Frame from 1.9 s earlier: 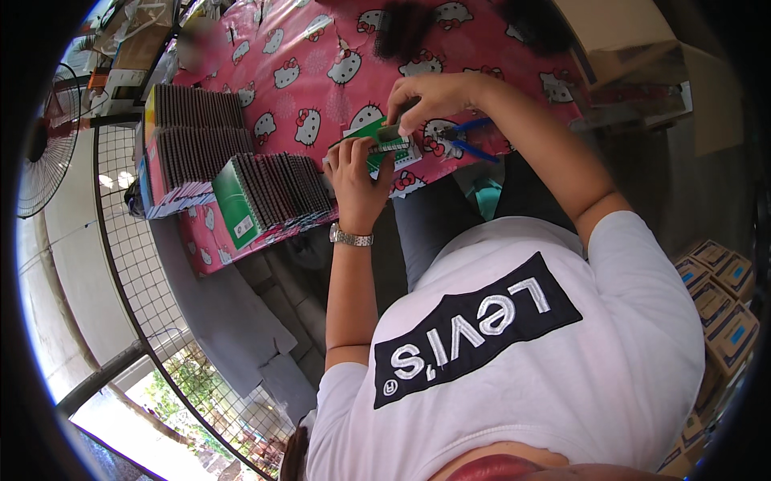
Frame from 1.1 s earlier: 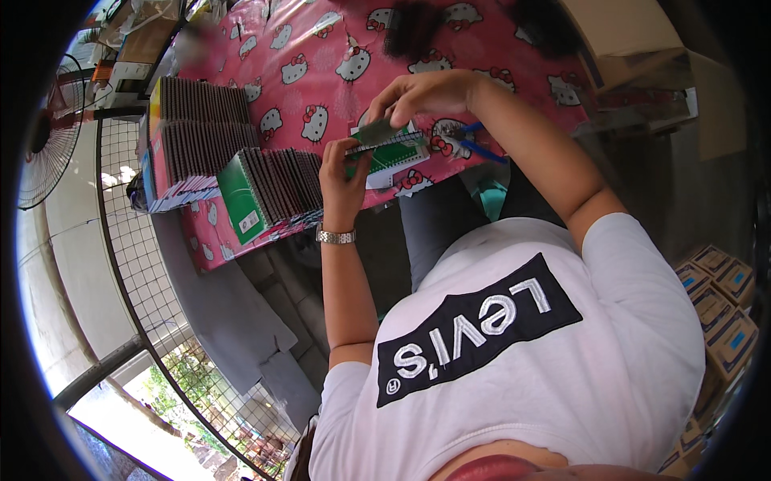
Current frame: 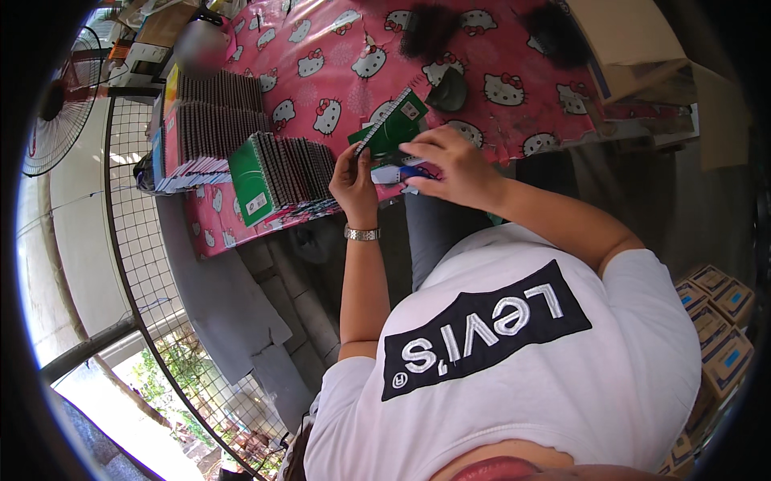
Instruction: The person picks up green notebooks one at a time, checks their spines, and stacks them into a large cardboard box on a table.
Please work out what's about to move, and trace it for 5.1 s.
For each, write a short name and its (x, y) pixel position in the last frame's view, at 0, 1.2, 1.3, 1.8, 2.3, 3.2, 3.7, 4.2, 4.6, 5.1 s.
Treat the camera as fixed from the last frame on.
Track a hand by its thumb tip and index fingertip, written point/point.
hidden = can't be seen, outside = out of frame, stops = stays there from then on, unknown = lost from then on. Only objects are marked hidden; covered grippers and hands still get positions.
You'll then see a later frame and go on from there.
green spiral notebook: (392, 126) (248, 183) stops
green spiral notebook: (383, 152) (383, 152) (383, 152) (394, 136) (408, 136) (411, 129) (415, 123) (409, 130) (416, 131) (407, 140)
blue-handled pliers: (412, 173) (481, 137) stops
dark green rubber pad: (447, 90) (447, 90) (447, 90) (447, 90) (447, 90) (447, 90) (447, 90) (447, 90) (448, 91) (431, 122)
bundle of dark spiral coils: (430, 31) (430, 31) (430, 31) (430, 31) (430, 31) (430, 31) (430, 31) (494, 50) (527, 77) (527, 77)
left hand: (364, 152)/(360, 142) (238, 219)/(228, 219) (324, 177)/(310, 166) (407, 165)/(406, 147) (398, 137)/(400, 121) (412, 145)/(409, 131) (421, 148)/(423, 131) (417, 155)/(417, 145) (415, 149)/(415, 132) (413, 154)/(402, 139)
right hand: (419, 175)/(412, 144) (529, 39)/(533, 31) (532, 39)/(536, 32) (504, 53)/(495, 40) (438, 130)/(436, 103) (440, 140)/(428, 131) (401, 28)/(412, 15) (499, 89)/(475, 67) (459, 102)/(462, 87) (452, 113)/(416, 116)

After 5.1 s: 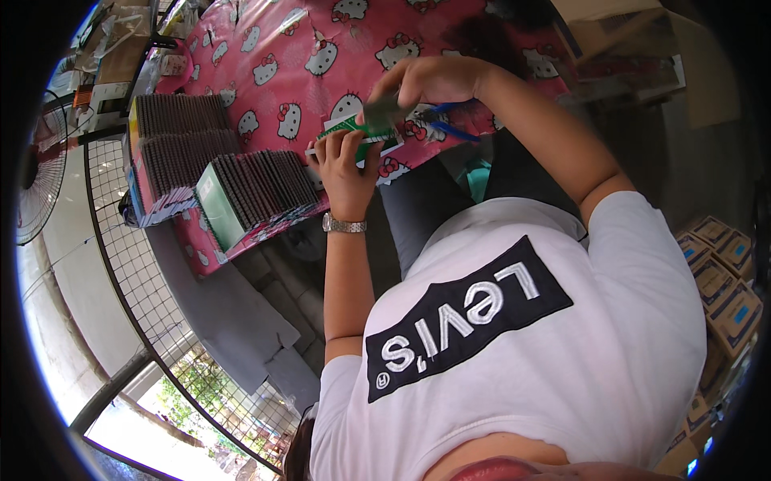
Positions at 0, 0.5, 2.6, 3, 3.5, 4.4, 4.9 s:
green spiral notebook: (359, 138) (361, 137) (341, 117) (308, 108) (227, 209) (217, 208) (217, 208)
green spiral notebook: hidden hidden hidden (345, 140) (345, 140) (365, 156) (363, 105)
blue-handled pliers: (443, 120) (443, 120) (346, 167) (348, 173) (443, 106) hidden hidden
dark green rubber pad: (382, 114) (382, 114) (422, 46) stops
left hand: (377, 145)/(362, 133) (380, 141)/(359, 129) (322, 153)/(315, 143) (294, 160)/(281, 147) (200, 174)/(193, 161) (337, 178)/(329, 166) (354, 146)/(350, 143)
right hand: (404, 100)/(369, 109) (393, 116)/(383, 109) (359, 169)/(341, 140) (366, 166)/(353, 154) (441, 107)/(433, 82) (377, 158)/(359, 118) (363, 108)/(370, 83)

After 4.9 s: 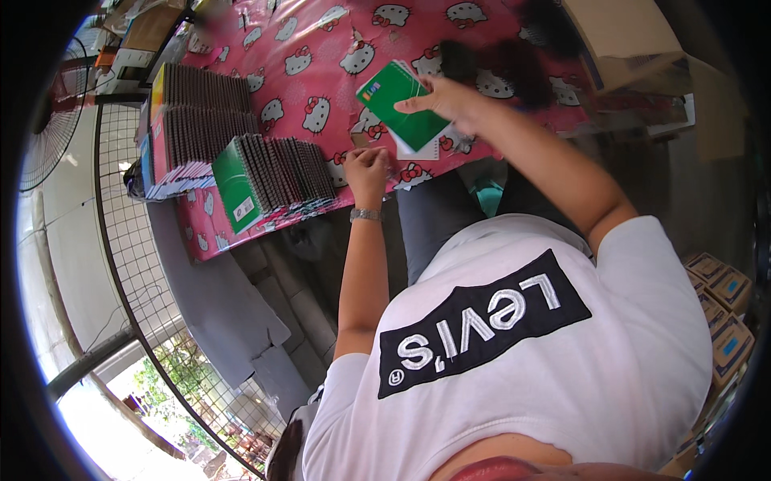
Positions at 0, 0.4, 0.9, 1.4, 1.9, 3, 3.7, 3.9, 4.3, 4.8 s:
green spiral notebook: (404, 106) (420, 128) (424, 136) (429, 128) (429, 127) (437, 127) (430, 129) (435, 128) (428, 135) (418, 141)
left hand: (378, 148)/(374, 145) (391, 128)/(398, 131) (407, 122)/(400, 107) (427, 153)/(429, 131) (425, 148)/(432, 132) (417, 135)/(423, 120) (422, 138)/(418, 116) (415, 130)/(411, 112) (407, 130)/(403, 119) (413, 139)/(410, 127)
right hand: (398, 110)/(405, 89) (413, 124)/(444, 117) (462, 124)/(465, 127) (499, 76)/(503, 62) (497, 70)/(497, 58) (459, 143)/(452, 125) (452, 116)/(445, 110) (453, 98)/(445, 108) (452, 116)/(450, 99) (427, 129)/(414, 118)

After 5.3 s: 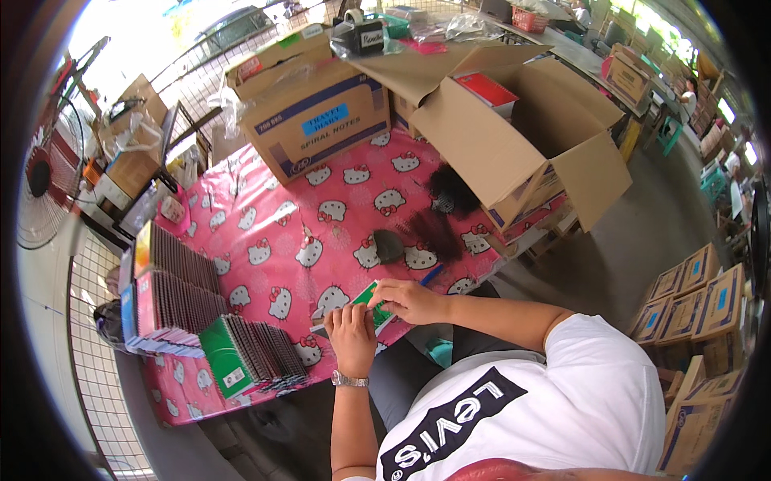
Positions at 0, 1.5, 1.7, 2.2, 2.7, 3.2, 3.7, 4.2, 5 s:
green spiral notebook: (367, 310) (351, 323) (351, 311) (349, 310) (355, 316) (358, 313) (370, 306) (368, 311) (368, 316)
dark green rubber pad: (388, 247) (388, 247) (388, 247) (388, 247) (388, 247) (388, 247) (388, 247) (382, 246) (371, 301)
left hand: (369, 313)/(365, 306) (354, 322)/(350, 311) (345, 307)/(341, 296) (339, 298)/(335, 287) (347, 306)/(341, 300) (346, 306)/(340, 299) (359, 299)/(354, 290) (360, 315)/(352, 302) (367, 317)/(355, 305)
right hand: (384, 308)/(372, 304) (361, 319)/(356, 304) (359, 305)/(352, 289) (393, 286)/(380, 279) (399, 285)/(387, 276) (402, 271)/(396, 264) (413, 257)/(412, 258) (395, 257)/(391, 247) (392, 293)/(372, 297)

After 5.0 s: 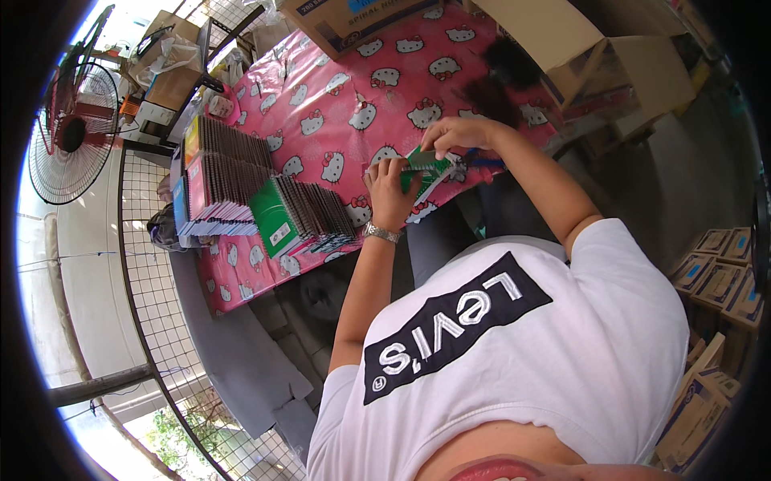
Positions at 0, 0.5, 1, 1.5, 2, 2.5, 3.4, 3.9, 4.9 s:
green spiral notebook: (418, 174) (415, 172) (413, 172) (413, 169) (408, 167) (405, 165) hidden hidden hidden
green spiral notebook: hidden (420, 187) (420, 187) (420, 187) (420, 187) (420, 187) (420, 187) (418, 166) (414, 164)
blue-handled pliers: (477, 160) (477, 160) (477, 161) (476, 163) (424, 193) (421, 200) (479, 153) stops
dark green rubber pad: (422, 156) (414, 153) (403, 157) (422, 116) stops
left hand: (418, 175)/(406, 162) (403, 178)/(392, 165) (393, 181)/(385, 171) (382, 182)/(377, 175) (383, 187)/(379, 179) (380, 191)/(377, 179) (356, 200)/(346, 184) (424, 188)/(423, 178) (388, 157)/(382, 146)
right hand: (443, 149)/(423, 154) (426, 146)/(411, 153) (412, 150)/(405, 157) (477, 164)/(461, 139) (426, 201)/(413, 178) (416, 200)/(403, 193) (478, 98)/(475, 86) (466, 145)/(456, 135) (442, 158)/(434, 152)

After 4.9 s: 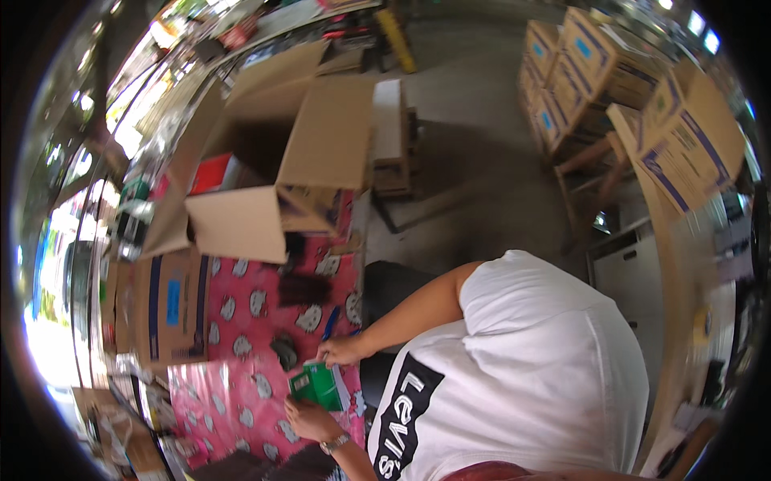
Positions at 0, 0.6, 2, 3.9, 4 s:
green spiral notebook: (317, 387) (326, 379) (325, 387) (300, 395) (302, 396)
dark green rubber pad: (284, 352) (284, 352) (284, 352) (304, 373) (311, 379)
left hand: (302, 401)/(290, 399) (315, 391)/(302, 393) (315, 390)/(302, 393) (331, 389)/(316, 390) (331, 392)/(316, 392)
right hand: (325, 363)/(318, 363) (336, 400)/(302, 378) (311, 389)/(308, 388) (313, 364)/(310, 378) (321, 367)/(315, 374)

